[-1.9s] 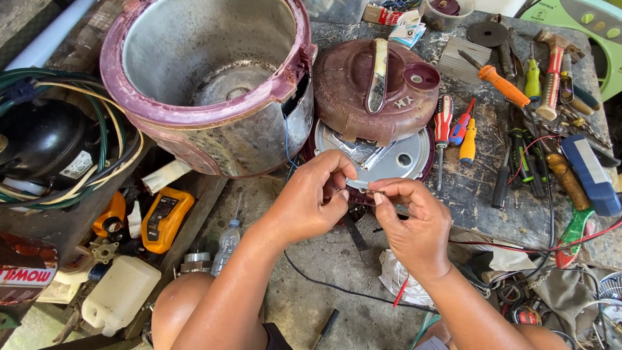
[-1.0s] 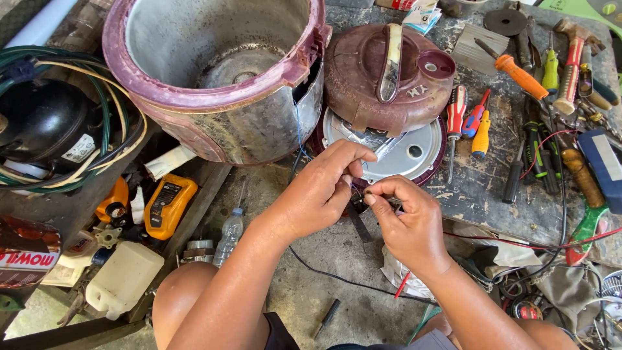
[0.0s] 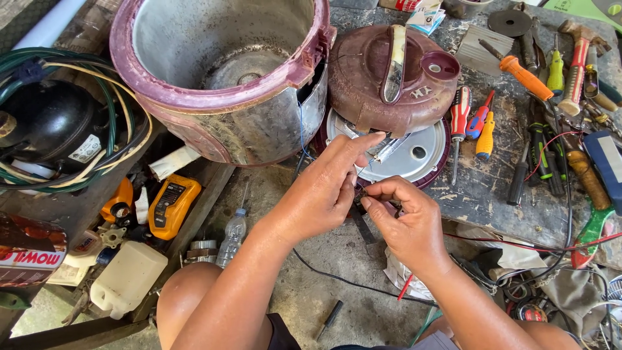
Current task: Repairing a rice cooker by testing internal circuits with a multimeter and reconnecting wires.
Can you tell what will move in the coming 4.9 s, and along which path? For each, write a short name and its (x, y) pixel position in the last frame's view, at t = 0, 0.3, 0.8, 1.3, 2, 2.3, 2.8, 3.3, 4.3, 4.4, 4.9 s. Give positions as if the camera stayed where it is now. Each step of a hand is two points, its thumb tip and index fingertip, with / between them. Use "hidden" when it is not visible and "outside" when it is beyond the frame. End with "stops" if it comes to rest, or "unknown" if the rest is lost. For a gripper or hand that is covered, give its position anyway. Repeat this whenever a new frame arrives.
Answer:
thin blue wire: (303, 143) (303, 143) (309, 139) (299, 142) (308, 140) (307, 140) (305, 141) (304, 126) (310, 124) (308, 125) (354, 152)
small brown insulating sleeve: hidden hidden hidden (355, 181) (353, 180) (358, 175) (354, 177) (356, 172) (358, 169) (360, 167) (331, 140)
left hand: (350, 180)/(381, 135) (349, 182)/(382, 137) (351, 185)/(394, 140) (329, 178)/(372, 147) (340, 176)/(389, 144) (342, 172)/(389, 130) (341, 174)/(383, 131) (324, 166)/(349, 153) (330, 161)/(339, 169) (330, 162)/(340, 169) (328, 145)/(334, 149)
right hand: (367, 199)/(368, 193) (365, 199)/(367, 193) (364, 189)/(364, 184) (362, 188)/(361, 183) (361, 183)/(365, 177) (371, 174)/(369, 168) (368, 187)/(365, 179) (370, 182)/(367, 175) (380, 170)/(373, 169) (380, 170)/(379, 169) (403, 165)/(399, 171)

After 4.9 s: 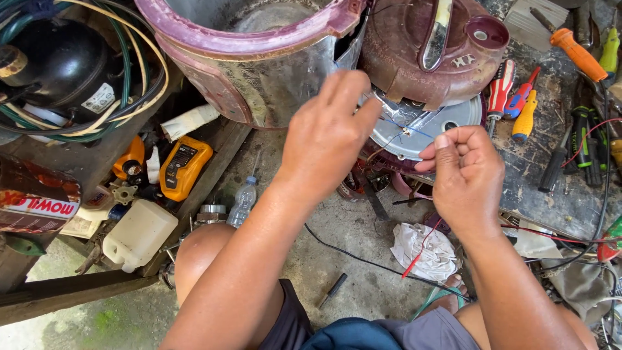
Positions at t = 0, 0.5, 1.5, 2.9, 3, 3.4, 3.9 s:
maroon domed cooker lid with chrome handle: (432, 47) (432, 47) (432, 47) outside (438, 0) (447, 13) (447, 13)
thin blue wire: (389, 119) (363, 98) (347, 88) (335, 90) (334, 91) (335, 92) (337, 84)
left hand: (363, 108)/(369, 114) (405, 135)/(406, 149) (393, 118)/(400, 112) (373, 135)/(380, 132) (374, 136)/(381, 132) (375, 129)/(385, 123) (385, 127)/(393, 123)
right hand: (440, 138)/(434, 144) (433, 151)/(431, 157) (409, 131)/(402, 130) (412, 66)/(428, 23) (408, 73)/(419, 34) (397, 161)/(388, 156) (407, 129)/(403, 130)

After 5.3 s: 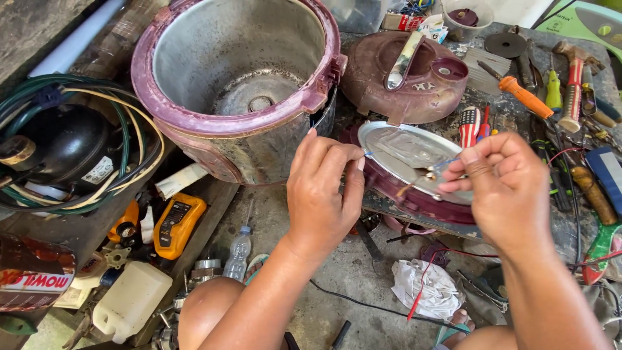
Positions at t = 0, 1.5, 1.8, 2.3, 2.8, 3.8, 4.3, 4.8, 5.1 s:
round metal inner lid with maroon rim: (423, 170) (393, 197) (395, 222) (449, 167) (396, 192) stops
thin blue wire: (321, 117) (313, 125) (312, 128) (317, 125) (320, 123) (319, 122) (317, 126) (322, 135) (321, 135)
left hand: (353, 161)/(359, 159) (357, 169)/(362, 165) (349, 171)/(352, 166) (328, 146)/(330, 143) (358, 152)/(362, 145) (358, 162)/(358, 170) (371, 167)/(367, 173) (368, 176)/(372, 176) (366, 173)/(371, 176)
right hand: (462, 154)/(463, 159) (362, 222)/(360, 229) (372, 239)/(373, 252) (467, 151)/(478, 150) (366, 159)/(365, 155) (383, 177)/(378, 176) (383, 173)/(379, 170) (379, 179)/(375, 178) (379, 178)/(376, 177)

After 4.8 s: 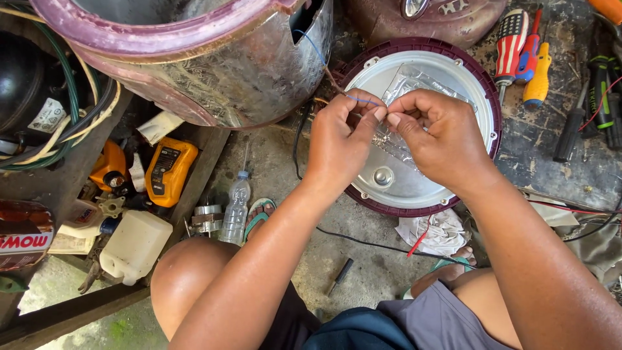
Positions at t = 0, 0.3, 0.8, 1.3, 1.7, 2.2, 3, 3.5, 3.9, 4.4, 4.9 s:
right hand: (393, 113)/(388, 112) (394, 112)/(390, 110) (391, 112)/(391, 115) (394, 117)/(392, 124) (398, 115)/(394, 106) (391, 114)/(391, 115) (392, 112)/(392, 106) (397, 118)/(391, 127) (393, 113)/(393, 110) (397, 117)/(390, 124) (391, 113)/(388, 113)

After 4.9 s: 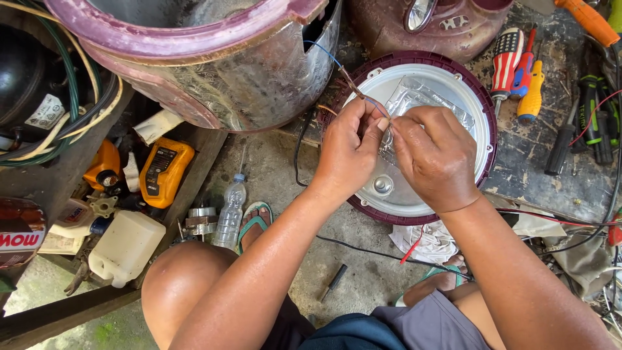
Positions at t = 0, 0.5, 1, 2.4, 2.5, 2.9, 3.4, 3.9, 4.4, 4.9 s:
thin blue wire: (330, 55) (330, 55) (332, 53) (317, 51) (319, 51) (317, 51) (322, 50) (336, 49) (340, 45) (335, 45)

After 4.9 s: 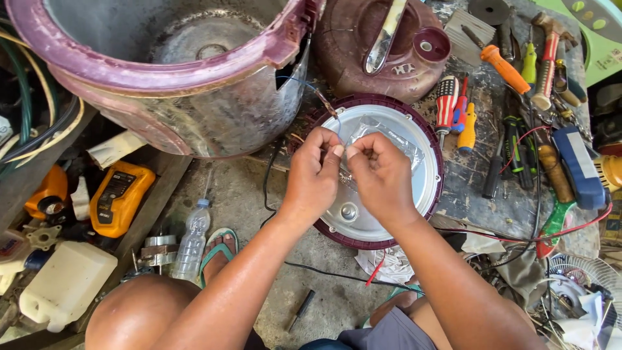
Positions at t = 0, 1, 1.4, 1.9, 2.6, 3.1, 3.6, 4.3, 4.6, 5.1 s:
thin blue wire: (302, 82) (303, 78) (303, 80) (302, 75) (306, 70) (306, 79) (300, 75) (294, 64) (294, 65) (316, 79)
small brown insulating sleeve: (327, 104) (327, 104) (327, 104) (327, 104) (327, 104) (327, 101) (321, 113) (333, 143) (330, 143) (341, 143)
left hand: (336, 145)/(341, 149) (335, 142)/(341, 146) (338, 145)/(343, 148) (334, 134)/(337, 136) (328, 138)/(333, 138) (317, 96)/(331, 87) (316, 82)/(334, 71) (313, 71)/(333, 64) (311, 72)/(332, 64) (338, 107)/(343, 91)
right hand: (355, 151)/(352, 154) (351, 151)/(349, 150) (354, 149)/(352, 158) (348, 150)/(349, 146) (337, 153)/(341, 159) (343, 139)/(343, 123) (320, 120)/(324, 127) (336, 150)/(335, 148) (333, 151)/(333, 149) (339, 150)/(341, 152)

